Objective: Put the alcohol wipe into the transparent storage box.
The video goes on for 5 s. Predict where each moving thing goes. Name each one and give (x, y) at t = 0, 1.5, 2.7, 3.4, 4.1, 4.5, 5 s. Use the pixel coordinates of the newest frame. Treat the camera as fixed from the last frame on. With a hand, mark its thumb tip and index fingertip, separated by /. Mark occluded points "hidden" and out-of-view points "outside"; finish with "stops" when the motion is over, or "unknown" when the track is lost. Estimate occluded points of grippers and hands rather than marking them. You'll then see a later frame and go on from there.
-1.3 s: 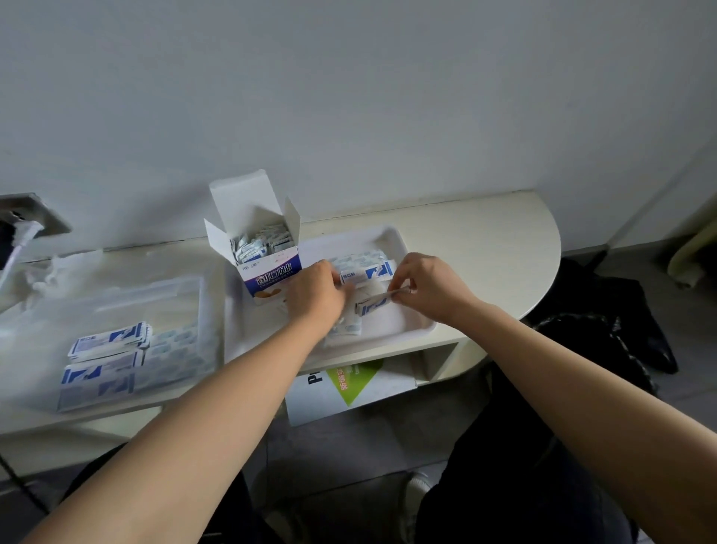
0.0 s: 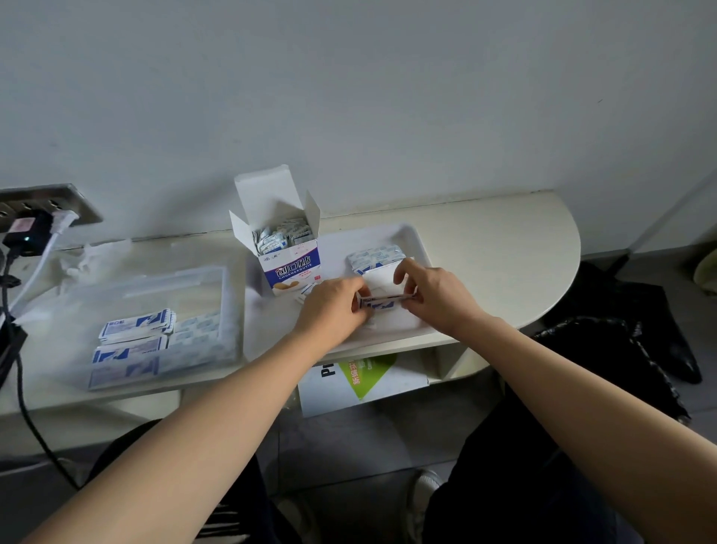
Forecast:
small stack of blue-and-white wipe packets: (382, 301) (372, 282) (177, 287) (130, 316) (133, 348) stops
left hand: (372, 309)/(367, 294) (350, 282)/(354, 289) (152, 281)/(168, 287) (56, 311)/(56, 312) (54, 324)/(52, 316) (49, 324)/(47, 314) (233, 234)/(246, 241)
right hand: (406, 300)/(399, 284) (392, 281)/(388, 273) (179, 286)/(179, 276) (145, 306)/(142, 302) (129, 350)/(138, 344) (124, 345)/(140, 341) (304, 257)/(292, 277)

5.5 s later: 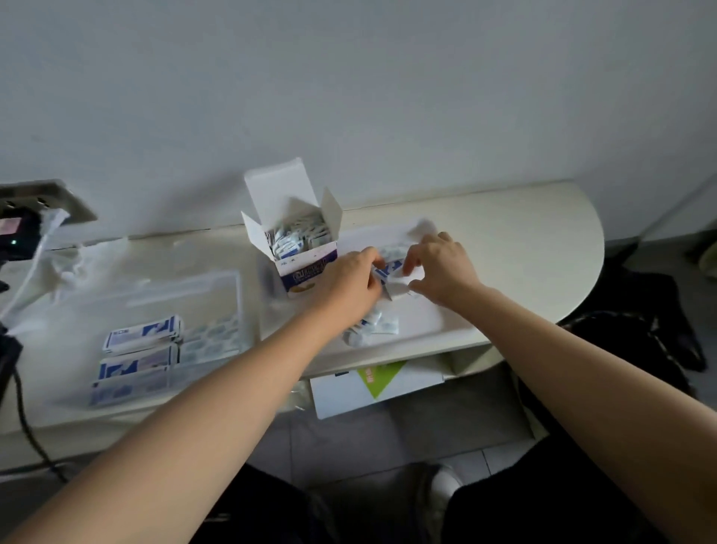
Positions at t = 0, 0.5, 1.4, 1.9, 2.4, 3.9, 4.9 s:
small stack of pale patterned wipe packets: hidden hidden (395, 264) (398, 280) (389, 299) (376, 315) (394, 305)
blue-and-white wipe packets: hidden hidden hidden hidden hidden (318, 312) (287, 332)
left hand: (376, 274)/(380, 260) (378, 258)/(381, 286) (368, 281)/(372, 281) (351, 301)/(354, 291) (386, 289)/(387, 287) (320, 310)/(314, 294) (349, 342)/(341, 321)
right hand: (409, 278)/(403, 265) (407, 279)/(406, 275) (418, 269)/(410, 265) (413, 280)/(405, 279) (401, 296)/(398, 293) (395, 317)/(383, 308) (405, 317)/(397, 310)

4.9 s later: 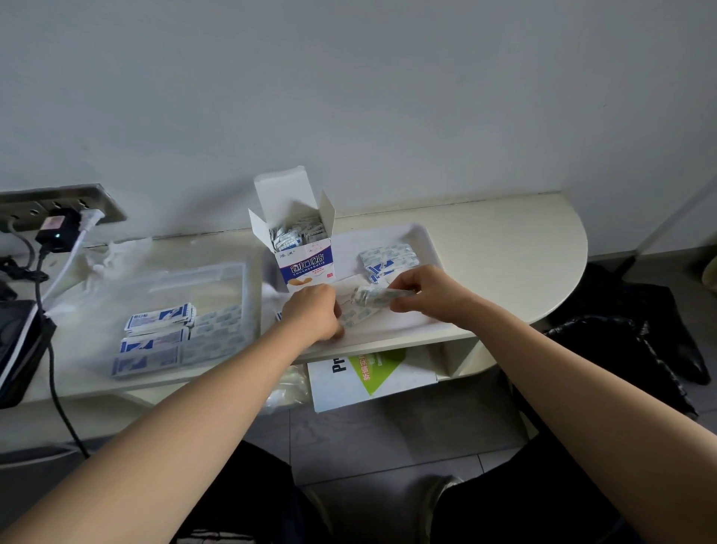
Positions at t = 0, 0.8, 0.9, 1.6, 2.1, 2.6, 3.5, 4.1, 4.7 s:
small stack of pale patterned wipe packets: (383, 296) (365, 306) (367, 306) (370, 309) (351, 288) (241, 272) (247, 272) stops
left hand: (342, 331)/(337, 313) (359, 312)/(356, 311) (350, 308)/(356, 307) (349, 311)/(359, 307) (325, 283)/(333, 286) (194, 286)/(208, 284) (213, 310)/(221, 317) (204, 305)/(217, 319) (203, 305)/(216, 319)
right hand: (393, 308)/(386, 301) (380, 312)/(372, 299) (383, 311)/(376, 299) (393, 310)/(389, 307) (366, 285)/(370, 289) (274, 274)/(266, 285) (276, 275)/(267, 280) stops

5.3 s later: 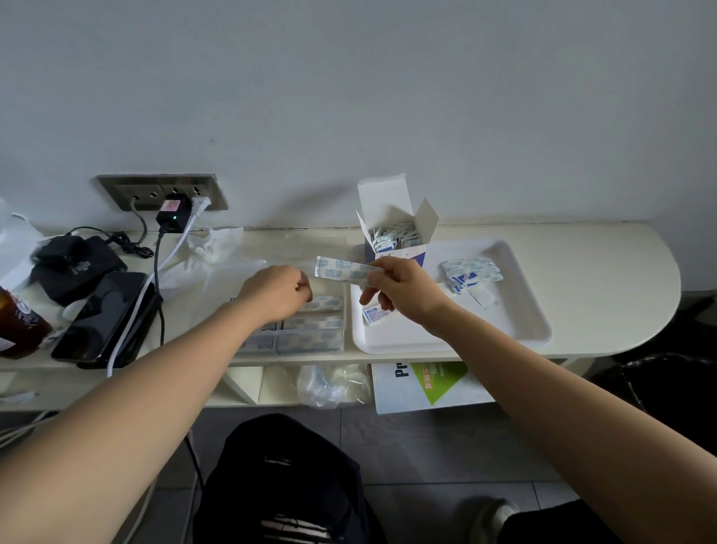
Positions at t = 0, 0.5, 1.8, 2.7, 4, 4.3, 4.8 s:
small stack of pale patterned wipe packets: (345, 271) (325, 283) (322, 304) (322, 304) (312, 302) stops
left hand: (303, 286)/(309, 298) (324, 298)/(328, 262) (312, 302)/(306, 295) (316, 296)/(304, 293) (457, 272)/(464, 260) (464, 273)/(459, 259) (450, 251)/(454, 249)
right hand: (373, 276)/(360, 277) (357, 285)/(354, 301) (364, 288)/(351, 285) (365, 290)/(351, 286) (486, 290)/(472, 277) (486, 286)/(472, 285) (489, 284)/(476, 284)

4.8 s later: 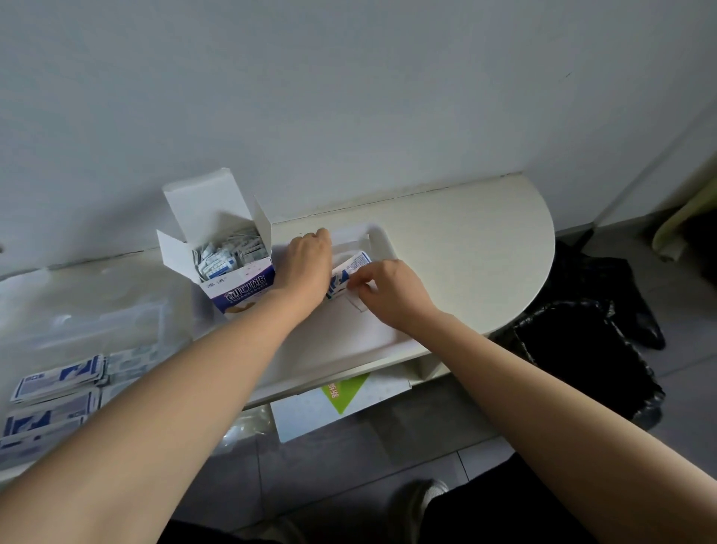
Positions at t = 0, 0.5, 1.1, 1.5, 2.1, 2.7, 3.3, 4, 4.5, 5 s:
blue-and-white wipe packets: (228, 354) (228, 354) (228, 354) (241, 344) (261, 330) (264, 339) (270, 324) (307, 303) (312, 286) (296, 305)
bunch of pale patterned wipe packets: (339, 260) (341, 280) (327, 323) (329, 348) (304, 377) stops
single pale patterned wipe packet: hidden hidden hidden hidden hidden hidden hidden (315, 327) (266, 325) hidden
left hand: (315, 250)/(320, 246) (321, 288)/(332, 261) (314, 318)/(317, 313) (302, 320)/(300, 315) (272, 340)/(254, 320) (261, 342)/(245, 326) (263, 339)/(253, 334) (293, 326)/(295, 315) (271, 330)/(273, 324) (266, 331)/(280, 319)
right hand: (362, 282)/(350, 283) (358, 275)/(348, 270) (354, 314)/(346, 306) (358, 314)/(349, 315) (356, 313)/(346, 312) (282, 323)/(272, 305) (289, 311)/(292, 310) (321, 308)/(322, 309) (329, 289)/(322, 296) (313, 306)/(309, 311)

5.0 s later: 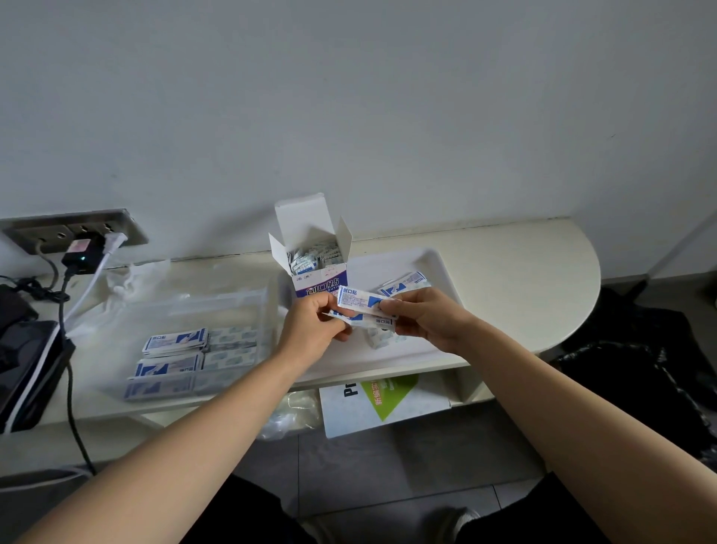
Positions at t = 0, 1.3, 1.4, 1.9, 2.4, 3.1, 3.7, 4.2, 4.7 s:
blue-and-white wipe packets: (365, 303) (395, 285) (404, 280) (408, 299) (327, 338) (330, 346) (340, 346) (349, 347) hidden
single pale patterned wipe packet: hidden (352, 321) (371, 322) (396, 327) stops
blue-and-white wipe packet: (403, 284) (403, 284) (403, 284) (403, 284) (403, 284) (403, 284) (400, 293) (402, 277) (396, 304)
blue-and-white wipe packet: hidden hidden hidden hidden hidden hidden hidden (393, 293) (375, 298)
left hand: (338, 323)/(351, 314) (342, 321)/(338, 317) (362, 321)/(356, 316) (352, 304)/(360, 307) (309, 336)/(319, 329) (302, 343)/(302, 333) (367, 321)/(364, 303) (383, 291)/(376, 294) (376, 300)/(376, 308)
right hand: (379, 305)/(375, 310) (404, 294)/(409, 295) (411, 291)/(417, 293) (418, 306)/(423, 302) (338, 341)/(335, 335) (368, 317)/(362, 313) (408, 297)/(398, 276) (405, 287)/(403, 274) (397, 301)/(398, 299)

